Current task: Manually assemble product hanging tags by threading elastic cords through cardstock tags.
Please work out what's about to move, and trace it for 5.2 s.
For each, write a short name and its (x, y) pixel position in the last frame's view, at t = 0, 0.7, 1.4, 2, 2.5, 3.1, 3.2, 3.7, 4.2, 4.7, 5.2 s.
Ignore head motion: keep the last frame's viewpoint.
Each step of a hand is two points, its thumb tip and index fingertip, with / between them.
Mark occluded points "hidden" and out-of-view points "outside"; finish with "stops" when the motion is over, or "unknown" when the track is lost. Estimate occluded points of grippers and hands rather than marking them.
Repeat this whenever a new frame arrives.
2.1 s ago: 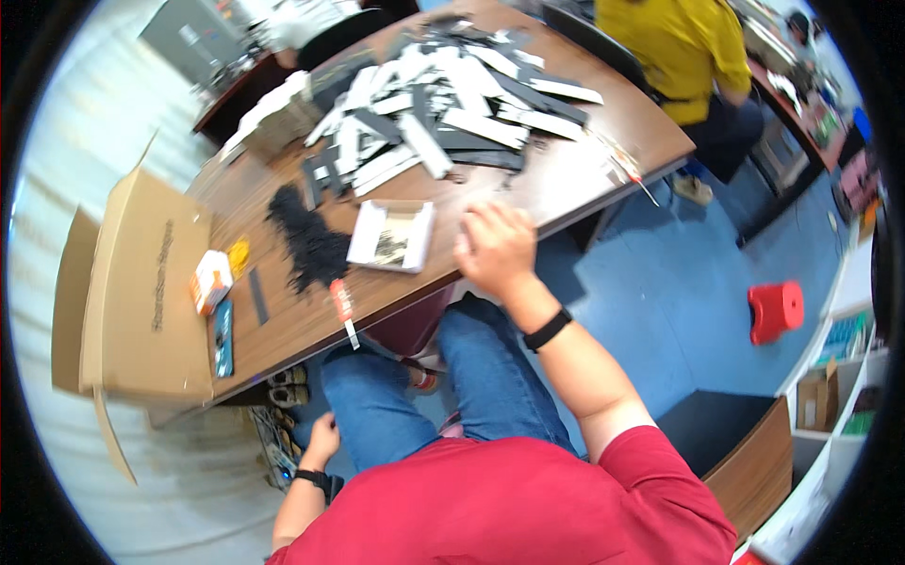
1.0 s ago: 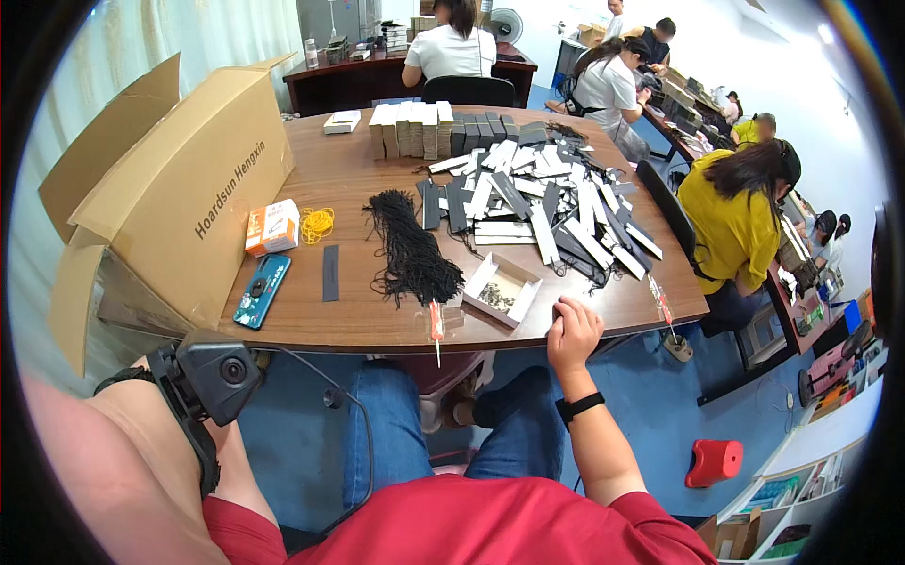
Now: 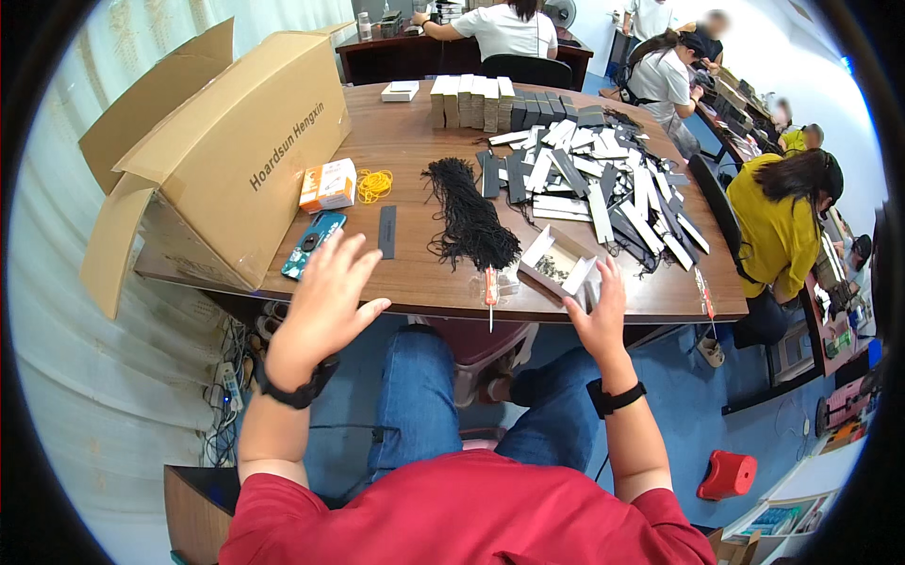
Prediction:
stack of white card tags: (505, 102) (505, 102) (505, 102) (505, 102) (505, 102) (505, 102) (505, 94) (503, 69) (467, 202) (466, 282) (485, 298)
small white box of pins: (557, 263) (571, 248) stops
yellow rubber band: hidden hidden hidden hidden hidden hidden hidden hidden (468, 208) (474, 282) (487, 301)
left hand: (383, 303)/(378, 248) (400, 277)/(380, 246) (457, 267)/(446, 225) (459, 264)/(446, 223) (466, 273)/(451, 234) (473, 276)/(460, 235) (475, 278)/(462, 236) (470, 268)/(454, 233) (422, 237)/(449, 231) (488, 293)/(446, 250) (493, 330)/(457, 252)
right hand: (568, 301)/(602, 262) (575, 282)/(598, 248) (631, 242)/(658, 225) (669, 199)/(667, 186) (592, 139)/(600, 141) (510, 91)/(523, 100) (507, 98)/(519, 108) (518, 67)/(528, 79) (503, 221)/(499, 209) (480, 335)/(507, 291) (529, 336)/(532, 309)

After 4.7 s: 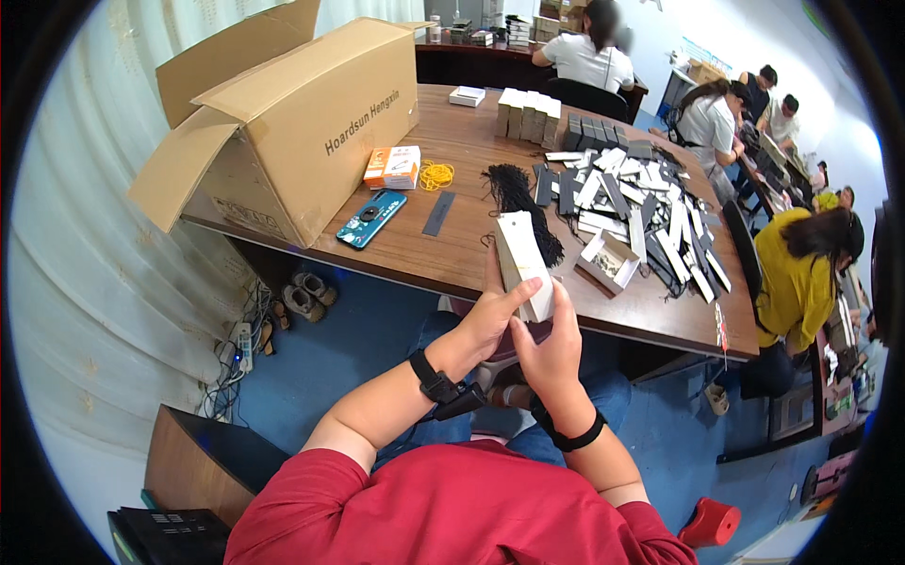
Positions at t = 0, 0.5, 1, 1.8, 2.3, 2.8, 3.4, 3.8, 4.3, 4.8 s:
stack of white card tags: (522, 264) (536, 280) (531, 291) (535, 348) (419, 221) (399, 189) (429, 188) (442, 205) (437, 211) (437, 211)
single black card tag: (438, 213) (438, 213) (438, 213) (438, 213) (438, 213) (438, 213) (438, 213) (462, 266) (555, 313) (491, 317)
yellow rubber band: (525, 270) (534, 288) (522, 292) (564, 332) (610, 377) (469, 391) (443, 249) (463, 277) (568, 335) (522, 379)
left hand: (535, 281)/(501, 240) (537, 312)/(512, 242) (531, 327)/(504, 260) (514, 380)/(538, 308) (422, 247)/(398, 192) (410, 215)/(381, 168) (432, 219)/(405, 167) (443, 230)/(426, 178) (499, 288)/(498, 279) (489, 301)/(504, 308)
right hand: (523, 317)/(554, 280) (569, 320)/(577, 295) (549, 309)/(557, 305) (598, 290)/(598, 295) (615, 409)/(638, 390) (466, 349)/(449, 327) (435, 295)/(440, 262) (470, 302)/(467, 293) (556, 349)/(565, 349) (524, 380)/(533, 375)

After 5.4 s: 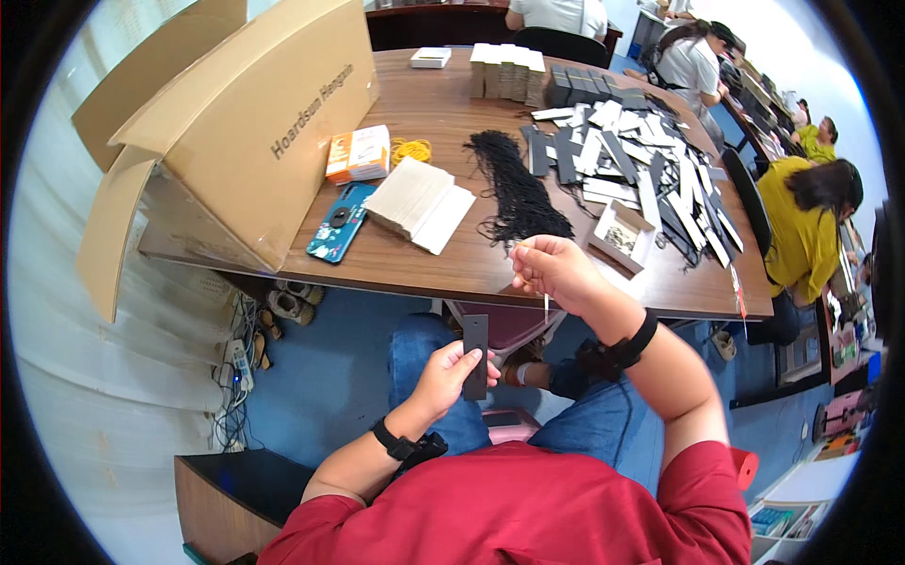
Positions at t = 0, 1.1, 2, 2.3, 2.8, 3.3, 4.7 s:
single black card tag: (475, 356) (543, 352) hidden hidden hidden hidden hidden
stack of black card tags: (557, 85) (557, 85) (557, 85) (557, 85) (557, 74) (557, 79) (510, 246)
left hand: (477, 350)/(489, 355) (535, 336)/(538, 328) (566, 76)/(549, 83) (569, 60)/(557, 60) (563, 88)/(556, 83) (570, 89)/(549, 81) (474, 241)/(482, 233)
right hand: (520, 247)/(515, 257) (550, 326)/(550, 326) (704, 243)/(717, 237) (698, 244)/(719, 234) (705, 247)/(720, 235) (703, 249)/(717, 238) (652, 224)/(651, 198)

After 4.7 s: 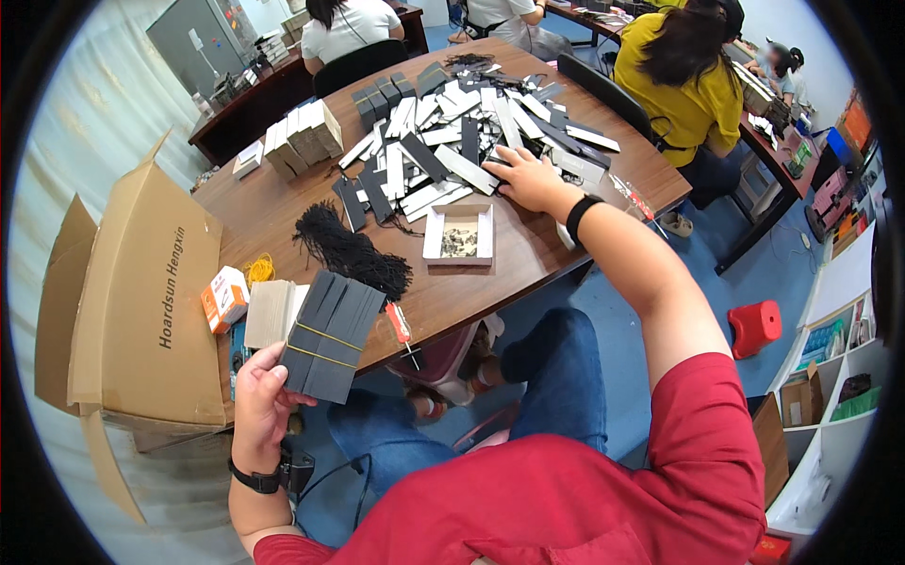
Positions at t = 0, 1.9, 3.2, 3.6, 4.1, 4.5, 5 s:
stack of black card tags: (331, 336) (403, 325) (429, 416) (430, 411) (442, 418) (454, 429) (419, 426)
yellow rubber band: (324, 346) (400, 341) (429, 432) (428, 434) (440, 439) (439, 404) (387, 337)
left hand: (282, 367)/(302, 341) (359, 385)/(379, 343) (451, 448)/(457, 421) (456, 445)/(462, 419) (452, 460)/(463, 434) (457, 461)/(470, 457) (408, 470)/(435, 453)
right hand: (501, 191)/(487, 167) (491, 220)/(492, 178) (458, 438)/(451, 431) (453, 424)/(451, 421) (467, 445)/(472, 437) (460, 391)/(471, 389) (433, 354)/(438, 351)

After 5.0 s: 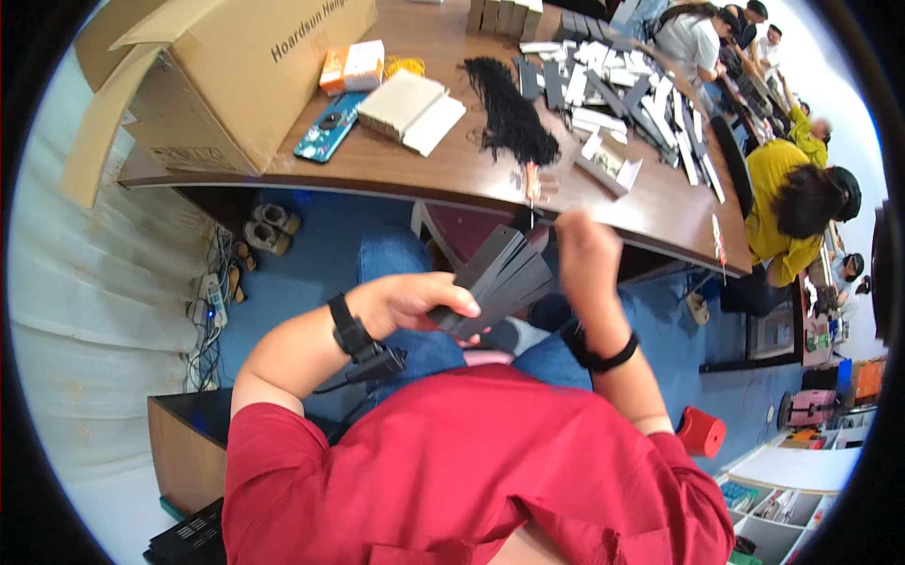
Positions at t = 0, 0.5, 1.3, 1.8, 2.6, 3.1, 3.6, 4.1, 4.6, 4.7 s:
stack of black card tags: (495, 280) (430, 225) (393, 174) (547, 223) (661, 190) (661, 190) (676, 199) (666, 196) (675, 193) (679, 191)
yellow rubber band: (525, 184) (513, 117) hidden hidden hidden hidden hidden hidden hidden hidden
left hand: (472, 312)/(493, 314) (422, 274)/(467, 258) (429, 217)/(426, 183) (551, 274)/(542, 228) (580, 214)/(584, 178) (577, 162)/(577, 163) (644, 148)/(626, 152) (646, 184)/(633, 154) (591, 213)/(595, 198) (581, 218)/(588, 203)
right hand: (563, 221)/(567, 222) (512, 113)/(511, 119) (435, 55)/(443, 47) (540, 224)/(572, 187) (653, 215)/(663, 171) (648, 206)/(655, 168) (668, 188)/(645, 188) (649, 221)/(645, 178) (661, 220)/(662, 206) (666, 224)/(663, 213)

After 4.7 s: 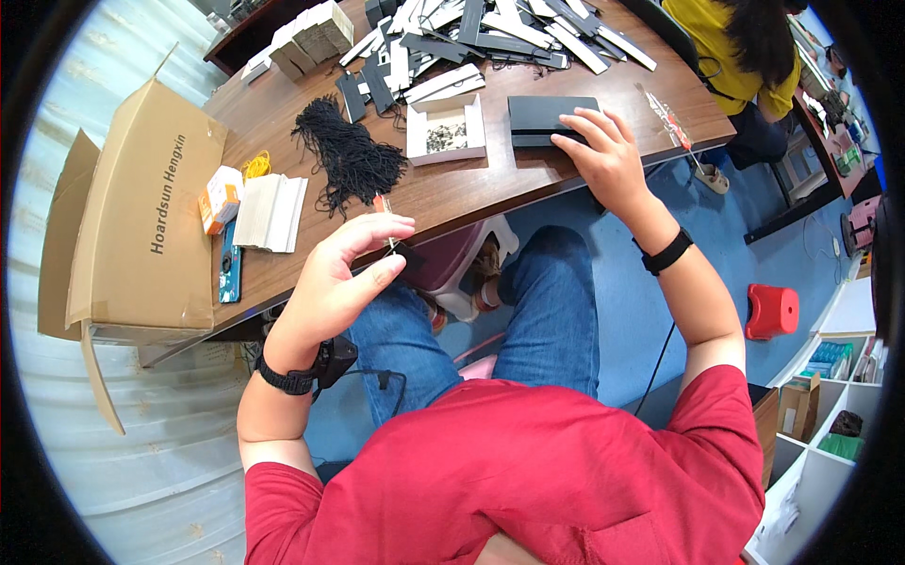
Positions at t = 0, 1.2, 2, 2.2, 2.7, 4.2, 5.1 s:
single black card tag: hidden hidden (547, 164) (547, 164) (547, 161) hidden (515, 180)
left hand: (398, 263)/(410, 231) (415, 299)/(427, 271) (424, 312)/(435, 281) (419, 318)/(430, 285) (389, 338)/(402, 304) (325, 320)/(330, 298) (297, 232)/(289, 234)
right hand: (576, 151)/(562, 141) (572, 140)/(571, 130) (573, 158)/(580, 146) (573, 159)/(580, 147) (576, 162)/(580, 146) (572, 124)/(576, 106) (524, 157)/(525, 134)

